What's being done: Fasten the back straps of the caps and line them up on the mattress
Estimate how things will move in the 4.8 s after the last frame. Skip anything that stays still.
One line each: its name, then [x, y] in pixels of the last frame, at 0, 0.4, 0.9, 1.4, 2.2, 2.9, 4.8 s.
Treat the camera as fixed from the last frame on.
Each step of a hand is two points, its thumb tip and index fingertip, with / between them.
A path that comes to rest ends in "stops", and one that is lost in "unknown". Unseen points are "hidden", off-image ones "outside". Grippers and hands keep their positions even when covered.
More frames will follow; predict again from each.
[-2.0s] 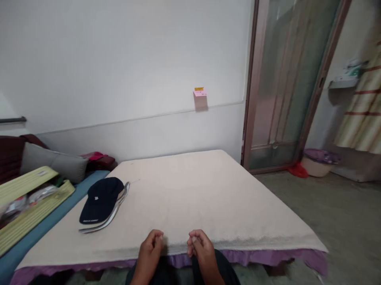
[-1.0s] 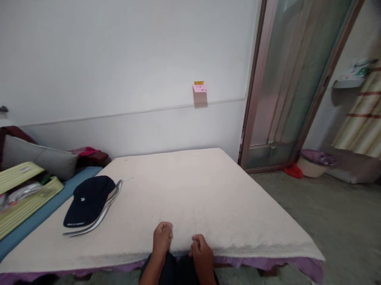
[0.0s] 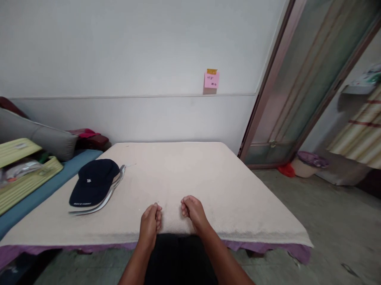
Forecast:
navy baseball cap: [94, 181] [94, 181] [94, 181] [94, 181] [94, 181] [94, 181] [106, 167]
left hand: [159, 203]/[161, 210] [146, 174]/[164, 189] [147, 173]/[169, 196] [152, 174]/[174, 199] [160, 174]/[172, 197] [174, 220]/[176, 223] [105, 180]/[104, 181]
right hand: [184, 199]/[182, 203] [208, 163]/[192, 180] [221, 161]/[202, 185] [234, 162]/[210, 187] [227, 165]/[207, 189] [178, 232]/[175, 239] unknown

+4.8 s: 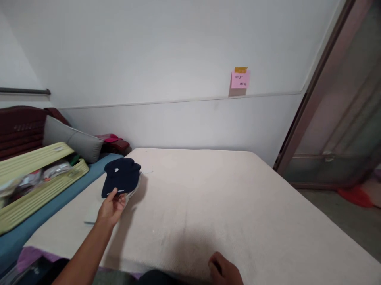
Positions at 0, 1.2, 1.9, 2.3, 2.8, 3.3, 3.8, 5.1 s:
navy baseball cap: [121, 176] [218, 214] [198, 236] [202, 240] [203, 243] [208, 240] stops
left hand: [119, 190]/[118, 192] [181, 205]/[193, 213] [185, 232]/[187, 231] [191, 238]/[195, 230] [193, 226]/[199, 237] [203, 227]/[207, 229] [201, 223]/[204, 226] [197, 226]/[198, 224]

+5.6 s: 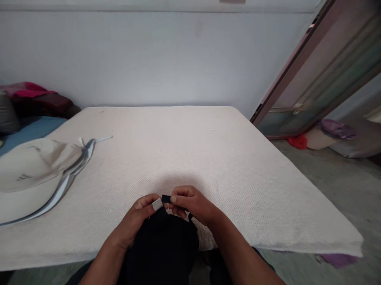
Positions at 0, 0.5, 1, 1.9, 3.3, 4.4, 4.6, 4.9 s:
left hand: [161, 204]/[163, 199] [162, 202]/[165, 201] [162, 203]/[164, 204] [164, 210]/[166, 207] [167, 211]/[168, 211] [166, 206]/[171, 203] [166, 206]/[171, 203] [167, 209]/[174, 203]
right hand: [171, 198]/[172, 207] [171, 204]/[173, 211] [171, 203]/[173, 211] [173, 206]/[176, 212] [173, 208]/[174, 209] [171, 207]/[168, 205] [171, 207]/[165, 204] [173, 206]/[165, 203]

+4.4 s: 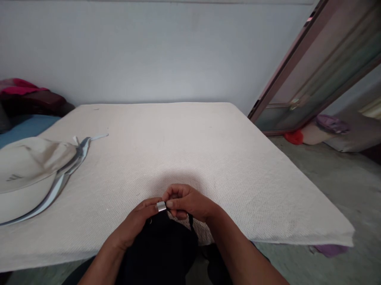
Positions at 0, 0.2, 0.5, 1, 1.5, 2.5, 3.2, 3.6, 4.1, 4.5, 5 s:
navy baseball cap: [161, 249] [160, 250] [160, 250] [161, 249] [161, 250] [161, 250] [180, 249] [183, 251] [182, 253] stops
left hand: [163, 204]/[168, 200] [163, 204]/[168, 200] [164, 207]/[171, 200] [164, 208]/[169, 203] [162, 208]/[165, 203] [155, 206]/[157, 205] [174, 209]/[175, 204] [180, 210]/[181, 208] [182, 211]/[184, 214] [180, 215]/[181, 216] [176, 215]/[179, 206]
right hand: [167, 204]/[165, 202] [167, 204]/[161, 201] [170, 203]/[161, 200] [169, 202]/[164, 200] [171, 204]/[172, 204] [175, 212]/[175, 217] [188, 201]/[191, 208] [188, 203]/[191, 208] [180, 209]/[186, 211] stops

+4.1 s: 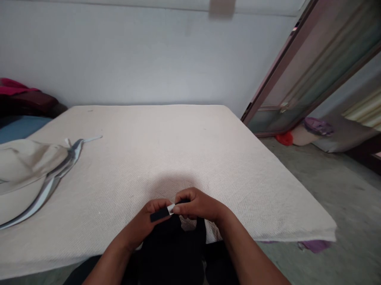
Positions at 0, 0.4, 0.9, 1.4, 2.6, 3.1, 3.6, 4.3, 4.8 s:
left hand: [174, 212]/[176, 215] [172, 216]/[174, 217] [169, 216]/[172, 207] [169, 215]/[170, 204] [167, 207]/[172, 218] [163, 202]/[169, 212] [168, 208]/[169, 222] [168, 213]/[172, 218] [162, 205]/[166, 218]
right hand: [172, 210]/[178, 212] [169, 211]/[177, 212] [170, 209]/[177, 213] [169, 210]/[167, 205] [173, 212]/[169, 206] [173, 210]/[171, 206] [172, 213]/[176, 213] stops

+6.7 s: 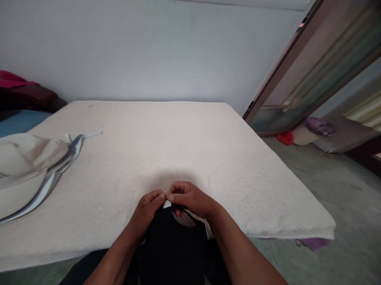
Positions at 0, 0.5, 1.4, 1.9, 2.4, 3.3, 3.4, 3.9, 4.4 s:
navy baseball cap: [173, 247] [175, 243] [175, 244] [154, 210] [179, 193] [176, 150] [190, 139] [242, 128] hidden
left hand: [167, 193]/[165, 204] [166, 189]/[171, 199] [172, 198]/[173, 206] [127, 176]/[131, 175] [159, 188]/[164, 179] [153, 166]/[163, 159] [161, 169]/[170, 166] [168, 176]/[173, 172] [168, 178]/[172, 174]
right hand: [168, 198]/[170, 199] [173, 195]/[171, 190] [172, 197]/[171, 192] [183, 179]/[177, 178] [202, 160]/[201, 158] [208, 162]/[206, 164] [218, 154]/[218, 156] [259, 138]/[254, 137] unknown

